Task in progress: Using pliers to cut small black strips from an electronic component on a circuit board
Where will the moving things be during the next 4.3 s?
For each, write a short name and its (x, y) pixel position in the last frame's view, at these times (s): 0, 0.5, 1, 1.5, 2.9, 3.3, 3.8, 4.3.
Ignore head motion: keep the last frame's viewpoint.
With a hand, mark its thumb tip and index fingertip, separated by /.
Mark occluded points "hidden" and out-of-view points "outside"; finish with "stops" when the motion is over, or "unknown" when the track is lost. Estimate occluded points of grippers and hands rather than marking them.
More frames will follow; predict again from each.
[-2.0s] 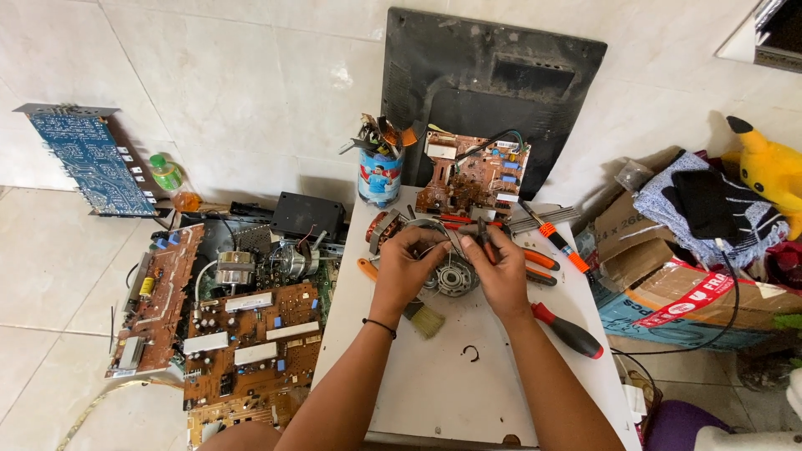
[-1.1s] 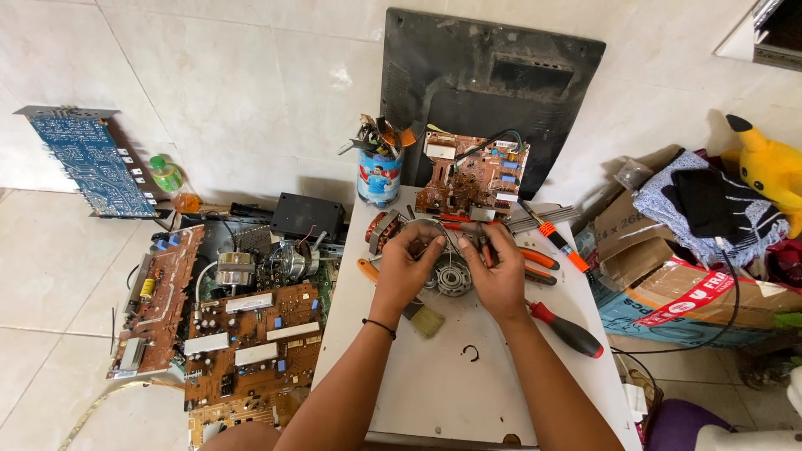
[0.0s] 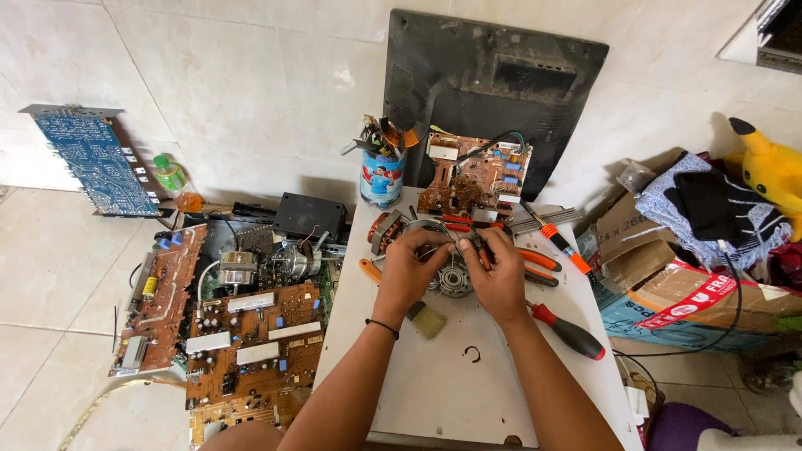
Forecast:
small dark-handled cutting pliers: (482, 252) (485, 250) (476, 255) (466, 257) (464, 251) (482, 252) stops
right hand: (464, 237)/(463, 240) (467, 236)/(467, 241) (462, 243)/(462, 241) (453, 248)/(454, 249) (451, 246)/(458, 275) (459, 241)/(460, 236) (458, 241)/(457, 233) (465, 238)/(461, 229)

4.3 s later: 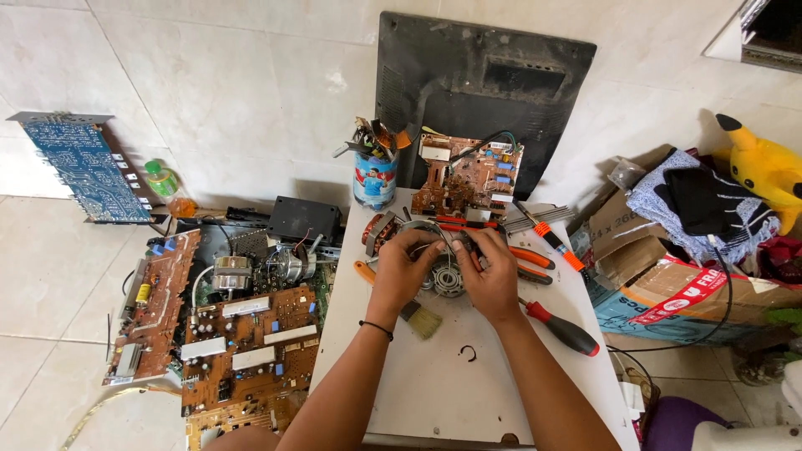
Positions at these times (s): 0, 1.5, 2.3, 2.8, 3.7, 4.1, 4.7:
thin wire piece with black strips: (439, 242) (437, 242) (437, 243) (429, 232) (437, 240) (436, 240) (426, 225)
left hand: (439, 240)/(439, 237) (437, 239)/(441, 239) (437, 238)/(444, 236) (428, 232)/(433, 235) (434, 238)/(442, 237) (434, 238)/(445, 235) (422, 232)/(430, 208)
right hand: (459, 239)/(456, 231) (449, 248)/(451, 257) (451, 242)/(451, 257) (461, 239)/(461, 250) (447, 245)/(451, 261) (452, 244)/(455, 263) (475, 234)/(472, 247)

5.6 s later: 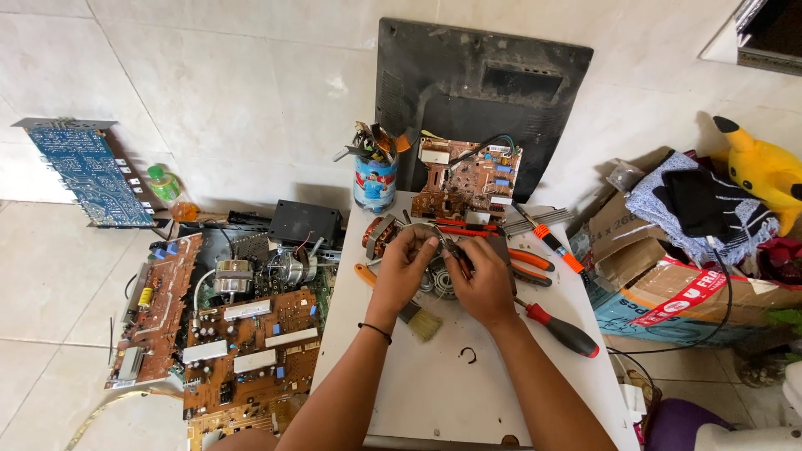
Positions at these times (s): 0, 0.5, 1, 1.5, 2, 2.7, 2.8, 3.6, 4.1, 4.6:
small dark-handled cutting pliers: (459, 257) (461, 257) (466, 259) (467, 259) (459, 259) (460, 260) (459, 260) (459, 257) (480, 242) (461, 257)
right hand: (447, 250)/(451, 254) (449, 250)/(453, 265) (449, 245)/(452, 265) (452, 246)/(454, 258) (445, 251)/(450, 259) (447, 249)/(449, 268) (445, 249)/(448, 269) (444, 247)/(443, 276) (462, 239)/(456, 257) (452, 247)/(451, 254)

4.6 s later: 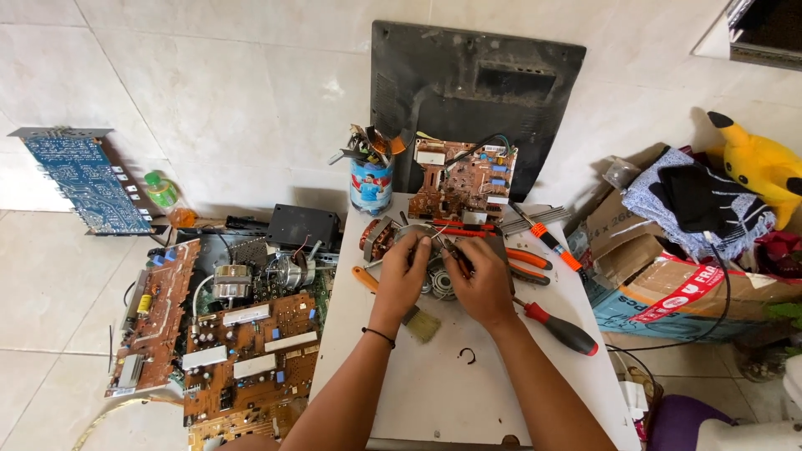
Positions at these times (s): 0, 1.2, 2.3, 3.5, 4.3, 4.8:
small dark-handled cutting pliers: (457, 258) (475, 253) (459, 259) (445, 266) (460, 262) (487, 248)
left hand: (424, 240)/(436, 247) (439, 243)/(443, 243) (432, 242)/(434, 236) (430, 237)/(430, 241) (437, 245)/(440, 252) (407, 237)/(421, 224)
right hand: (448, 248)/(447, 256) (451, 248)/(451, 242) (448, 252)/(450, 258) (438, 267)/(454, 278) (440, 254)/(437, 244) (471, 238)/(469, 240)

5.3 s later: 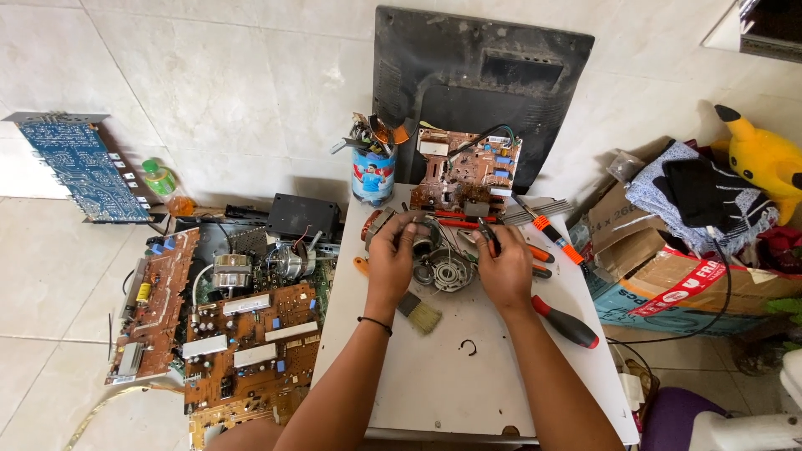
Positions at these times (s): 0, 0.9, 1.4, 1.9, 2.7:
small dark-handled cutting pliers: (490, 238) (463, 252) stops
thin wire piece with black strips: (420, 222) (436, 238) (435, 239) (438, 243) (429, 246)
left hand: (410, 225)/(423, 212) (438, 235)/(437, 231) (447, 241)/(443, 235) (452, 247)/(449, 241) (448, 239)/(449, 240)
right hand: (474, 232)/(481, 236) (456, 247)/(455, 245) (456, 247)/(460, 254) (449, 247)/(460, 265) (448, 246)/(452, 274)

